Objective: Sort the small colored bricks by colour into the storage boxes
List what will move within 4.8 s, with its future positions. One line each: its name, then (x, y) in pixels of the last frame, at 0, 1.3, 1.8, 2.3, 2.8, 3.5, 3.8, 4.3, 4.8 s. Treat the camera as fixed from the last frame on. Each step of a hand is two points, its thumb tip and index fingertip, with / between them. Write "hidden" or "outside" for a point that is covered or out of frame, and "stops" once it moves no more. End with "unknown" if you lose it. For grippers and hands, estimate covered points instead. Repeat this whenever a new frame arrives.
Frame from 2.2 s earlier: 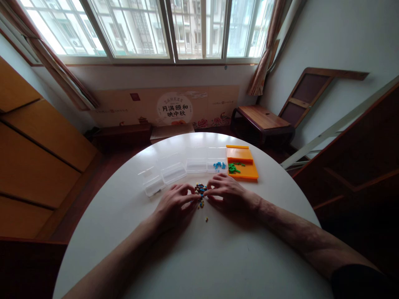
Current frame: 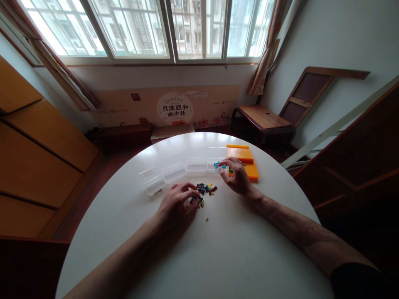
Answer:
small blue brick: hidden hidden hidden hidden (201, 198) (199, 194) (202, 194) (216, 169) hidden
right hand: (221, 169)/(219, 168) (215, 177)/(213, 176) (214, 179)/(212, 178) (214, 180)/(211, 180) (214, 180)/(211, 180) (204, 200)/(205, 195) (205, 197)/(205, 194) (217, 171)/(218, 171) (221, 169)/(219, 168)

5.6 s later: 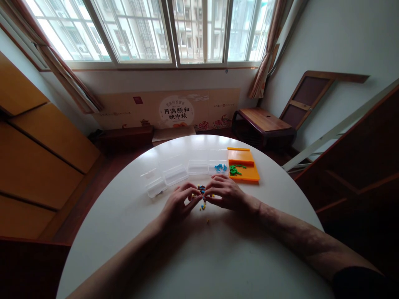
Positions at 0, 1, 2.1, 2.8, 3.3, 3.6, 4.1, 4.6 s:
small blue brick: (203, 196) (220, 169) hidden hidden hidden hidden hidden hidden
small blue brick: hidden hidden (193, 200) (194, 197) (203, 197) (203, 197) (223, 168) hidden
left hand: (200, 197)/(201, 199) (189, 198)/(190, 198) (192, 202)/(189, 203) (193, 199)/(193, 200) (200, 199)/(200, 199) (201, 199)/(201, 199) (189, 197)/(189, 199) (193, 198)/(191, 199)
right hand: (205, 199)/(205, 198) (221, 171)/(221, 172) (222, 173)/(221, 174) (221, 175)/(220, 176) (206, 201)/(205, 198) (206, 200)/(204, 201) (224, 168)/(224, 169) (225, 169)/(224, 170)

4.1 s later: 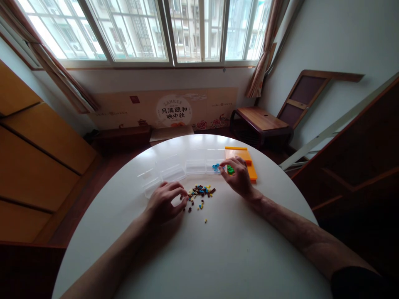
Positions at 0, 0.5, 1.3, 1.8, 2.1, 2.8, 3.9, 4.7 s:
small blue brick: hidden hidden hidden hidden (191, 196) (199, 196) (201, 197) (209, 182)
left hand: (186, 197)/(185, 199) (189, 198)/(188, 199) (188, 197)/(186, 198) (189, 196)/(188, 198) (190, 197)/(190, 198) (198, 196)/(197, 200) (199, 200)/(200, 201) (192, 197)/(195, 197)
right hand: (221, 167)/(221, 168) (222, 169)/(221, 169) (221, 170)/(219, 171) (221, 171)/(219, 172) (220, 173)/(217, 173) (204, 203)/(201, 200) (204, 200)/(203, 200) (211, 184)/(210, 184)

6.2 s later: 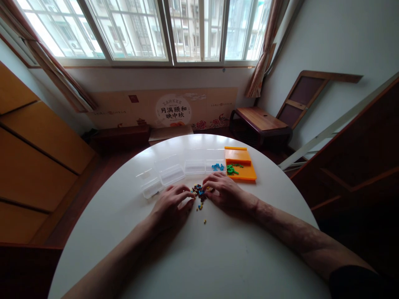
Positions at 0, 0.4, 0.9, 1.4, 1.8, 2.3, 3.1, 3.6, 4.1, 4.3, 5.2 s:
small blue brick: (203, 189) (203, 189) (218, 168) hidden hidden hidden hidden hidden hidden hidden hidden
small blue brick: (201, 193) (201, 193) (201, 193) (201, 193) (202, 193) (204, 194) (222, 166) hidden hidden hidden hidden
small blue brick: hidden hidden hidden hidden hidden hidden hidden (204, 189) (209, 180) (218, 168) hidden
right hand: (206, 192)/(204, 193) (206, 193)/(204, 193) (219, 169)/(218, 169) (207, 191)/(203, 190) (205, 195)/(201, 195) (206, 196)/(205, 196) (222, 166)/(223, 167) (209, 193)/(205, 193) (210, 180)/(210, 183) (219, 169)/(218, 171) (219, 171)/(218, 171)

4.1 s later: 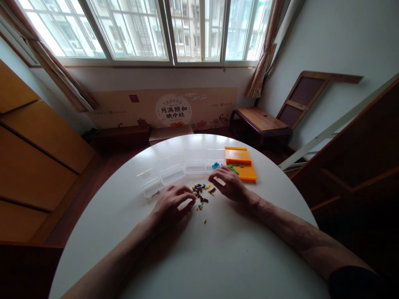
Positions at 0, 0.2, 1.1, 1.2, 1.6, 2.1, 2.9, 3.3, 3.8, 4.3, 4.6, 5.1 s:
small blue brick: (209, 179) (218, 168) hidden hidden hidden hidden hidden hidden hidden hidden hidden hidden
small blue brick: hidden hidden hidden hidden (197, 206) (194, 196) (200, 193) (219, 167) hidden hidden hidden hidden
left hand: (192, 201)/(194, 201) (193, 203)/(196, 204) (194, 205)/(197, 205) (193, 205)/(196, 206) (195, 204)/(197, 207) (193, 197)/(193, 198) (196, 197)/(198, 196) (191, 196)/(192, 197) stops
right hand: (211, 180)/(210, 183) (219, 169)/(218, 171) (220, 171)/(218, 171) (220, 172)/(218, 171) (219, 173)/(217, 173) (207, 191)/(207, 189) (204, 194)/(202, 195) (220, 168)/(219, 168) (209, 187)/(203, 187) (209, 189)/(207, 191) stops

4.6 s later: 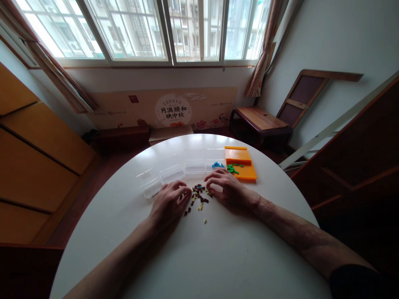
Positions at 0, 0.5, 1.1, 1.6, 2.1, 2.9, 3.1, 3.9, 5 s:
small blue brick: (206, 186) (208, 185) (220, 166) hidden hidden hidden hidden hidden hidden
small dark brick: hidden hidden hidden hidden (190, 193) (201, 197) (200, 196) hidden hidden
left hand: (189, 193)/(191, 194) (192, 195)/(191, 194) (187, 196)/(189, 196) (188, 192)/(190, 194) (192, 194)/(191, 194) (198, 199)/(196, 199) (197, 198)/(196, 198) (195, 198)/(200, 190) (196, 199)/(200, 193)
right hand: (209, 189)/(208, 191) (210, 188)/(209, 189) (221, 168)/(220, 167) (219, 172)/(217, 172) (209, 187)/(206, 186) (204, 200)/(202, 198) (204, 198)/(202, 198) (206, 192)/(199, 190) (207, 193)/(206, 195)

